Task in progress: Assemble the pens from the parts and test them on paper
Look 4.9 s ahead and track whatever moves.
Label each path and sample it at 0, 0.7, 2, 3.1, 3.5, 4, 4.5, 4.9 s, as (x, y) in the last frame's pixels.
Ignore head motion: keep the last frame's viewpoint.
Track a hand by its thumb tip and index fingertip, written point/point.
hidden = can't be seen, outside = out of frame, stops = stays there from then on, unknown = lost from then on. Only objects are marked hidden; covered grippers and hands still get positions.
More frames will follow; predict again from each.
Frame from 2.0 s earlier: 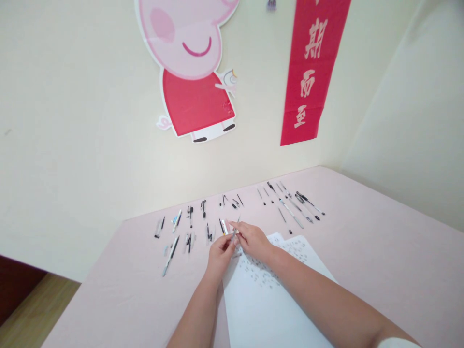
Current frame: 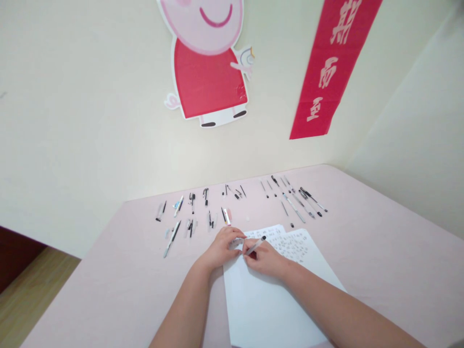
clear pen barrel: (254, 246) (255, 246) (269, 237) (252, 222) (243, 233) (245, 235) (253, 219) (249, 221)
left hand: (240, 251)/(247, 240) (239, 251)/(247, 240) (240, 248)/(246, 240) (234, 239)/(242, 236) (234, 227)/(234, 223) (233, 226)/(231, 227) (230, 230)/(230, 227) (232, 232)/(233, 229)
right hand: (249, 257)/(245, 259) (250, 258)/(246, 261) (253, 233)/(249, 232) (250, 221)/(247, 209) (238, 228)/(232, 217) (237, 229)/(230, 217) (244, 216)/(243, 220) (239, 222)/(242, 224)

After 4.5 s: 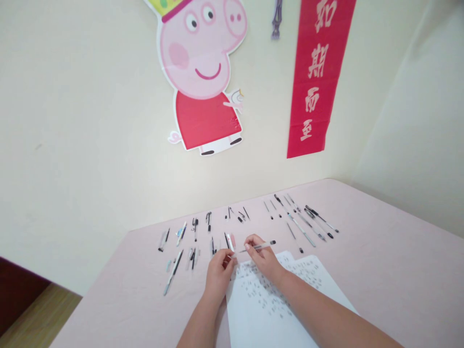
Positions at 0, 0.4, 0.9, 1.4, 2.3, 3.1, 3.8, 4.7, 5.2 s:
clear pen barrel: (257, 246) (253, 249) (253, 245) (252, 246) (233, 247) (224, 251) (228, 261) stops
grey pen refill: hidden hidden hidden hidden (252, 238) (257, 216) (260, 210) stops
left hand: (234, 260)/(234, 256) (235, 262)/(237, 258) (237, 260)/(238, 260) (236, 260)/(238, 262) (228, 253)/(228, 253) (227, 251)/(225, 246) (229, 253)/(231, 250) stops
right hand: (247, 244)/(246, 249) (242, 251)/(245, 253) (240, 249)/(247, 252) (240, 249)/(246, 254) (254, 234)/(255, 238) (264, 223)/(266, 229) (265, 220)/(267, 224) (246, 223)/(246, 222) (239, 221)/(240, 219)

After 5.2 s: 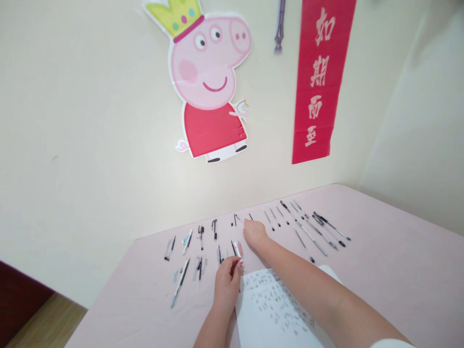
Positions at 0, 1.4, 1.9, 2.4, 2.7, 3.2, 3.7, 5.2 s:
clear pen barrel: (236, 273) (223, 254) (224, 256) (224, 256) (224, 256) (221, 255) (216, 255) (213, 255)
black pen grip: hidden (238, 257) (240, 262) (240, 262) (239, 262) (237, 258) (232, 256) (228, 255)
black ink refill: (251, 217) (251, 217) (251, 217) (251, 217) (251, 221) (260, 228) (254, 245) (254, 254)
right hand: (247, 228)/(247, 226) (238, 261)/(240, 263) (256, 233)/(255, 235) (255, 225)/(258, 224) (257, 226)/(258, 225) (267, 235)/(266, 236) (267, 251)/(266, 252) (270, 256)/(268, 258)

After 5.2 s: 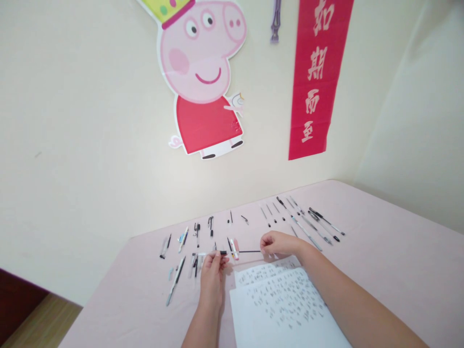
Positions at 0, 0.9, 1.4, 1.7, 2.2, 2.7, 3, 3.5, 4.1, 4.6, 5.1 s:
clear pen barrel: (208, 253) (225, 257) (223, 257) (222, 256) (221, 256) (221, 255) (221, 256) (217, 255) (221, 256) stops
black pen grip: (223, 252) (240, 256) (238, 255) (238, 254) (236, 254) (236, 254) (235, 254) (231, 252) (235, 254) stops
black ink refill: (249, 251) (245, 256) (243, 255) (240, 254) (238, 254) (238, 254) (238, 254) (234, 252) (237, 255) hidden hidden
small black pen tip: (243, 217) (243, 217) (243, 217) (243, 217) (243, 217) (248, 226) (252, 237) (249, 248) (250, 253) (246, 255) (245, 254)
left hand: (220, 251)/(220, 254) (238, 259)/(238, 255) (237, 258)/(237, 254) (235, 257)/(234, 253) (233, 256)/(233, 253) (233, 256)/(232, 253) (232, 255)/(231, 253) (229, 254)/(227, 252) (232, 255)/(230, 253) (236, 257)/(235, 254) (235, 257)/(234, 253)
right hand: (266, 253)/(263, 254) (247, 257)/(249, 260) (247, 251)/(247, 257) (252, 236)/(250, 241) (250, 225)/(246, 221) (250, 229)/(248, 229) (252, 237)/(252, 239) (251, 254)/(251, 249) (249, 257)/(252, 253) (246, 257)/(249, 255) (244, 255)/(248, 253)

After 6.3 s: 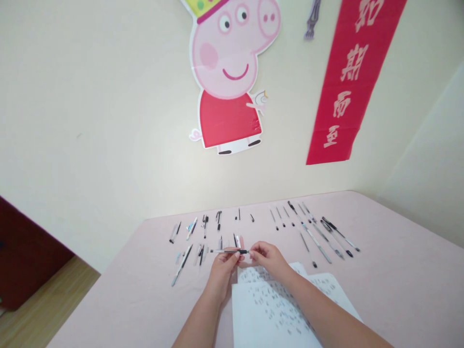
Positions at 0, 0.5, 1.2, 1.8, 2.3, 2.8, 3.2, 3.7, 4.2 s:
clear pen barrel: (229, 251) (230, 251) (230, 251) (231, 251) (231, 252) (232, 252) (239, 254) (267, 251) (271, 284)
black pen grip: (244, 251) (245, 252) (244, 252) (245, 253) (245, 253) (245, 254) (250, 256) (258, 262) (261, 292)
small black pen tip: (249, 251) (250, 252) (249, 253) (250, 254) (250, 254) (250, 255) (255, 257) (253, 267) (256, 296)
left hand: (242, 254)/(241, 250) (242, 255)/(241, 252) (242, 255)/(241, 252) (242, 254)/(241, 252) (243, 255)/(242, 253) (244, 256)/(243, 254) (247, 260)/(247, 258) (247, 267)/(250, 263) (255, 282)/(258, 276)
right hand: (249, 253)/(252, 256) (252, 248)/(252, 256) (248, 254)/(251, 256) (249, 253)/(252, 261) (250, 253)/(252, 261) (249, 254)/(250, 257) (250, 259)/(250, 261) (249, 268)/(252, 269) (259, 298)/(255, 300)

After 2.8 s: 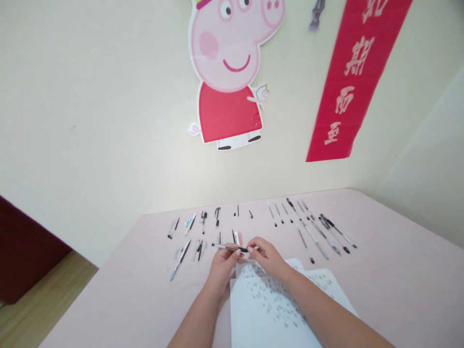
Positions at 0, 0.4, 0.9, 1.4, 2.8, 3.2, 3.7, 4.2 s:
clear pen barrel: (231, 247) (238, 250) (265, 247) (269, 280) (267, 284) (266, 283) (270, 275) (254, 267)
black pen grip: (244, 249) (248, 252) (256, 258) (258, 288) (257, 290) (257, 290) (261, 285) (257, 279)
small black pen tip: (249, 251) (253, 253) (252, 262) (254, 291) (252, 293) (253, 293) (255, 291) hidden
left hand: (243, 251)/(242, 250) (245, 255)/(246, 254) (245, 262)/(248, 259) (253, 277)/(256, 271) (254, 282)/(256, 274) (253, 281)/(256, 274) (253, 280)/(256, 274) (249, 261)/(253, 268)
right hand: (248, 250)/(248, 253) (248, 255)/(248, 257) (247, 264)/(250, 265) (256, 293)/(253, 295) (257, 295)/(252, 298) (258, 295)/(253, 298) (258, 293)/(255, 294) (250, 284)/(261, 293)

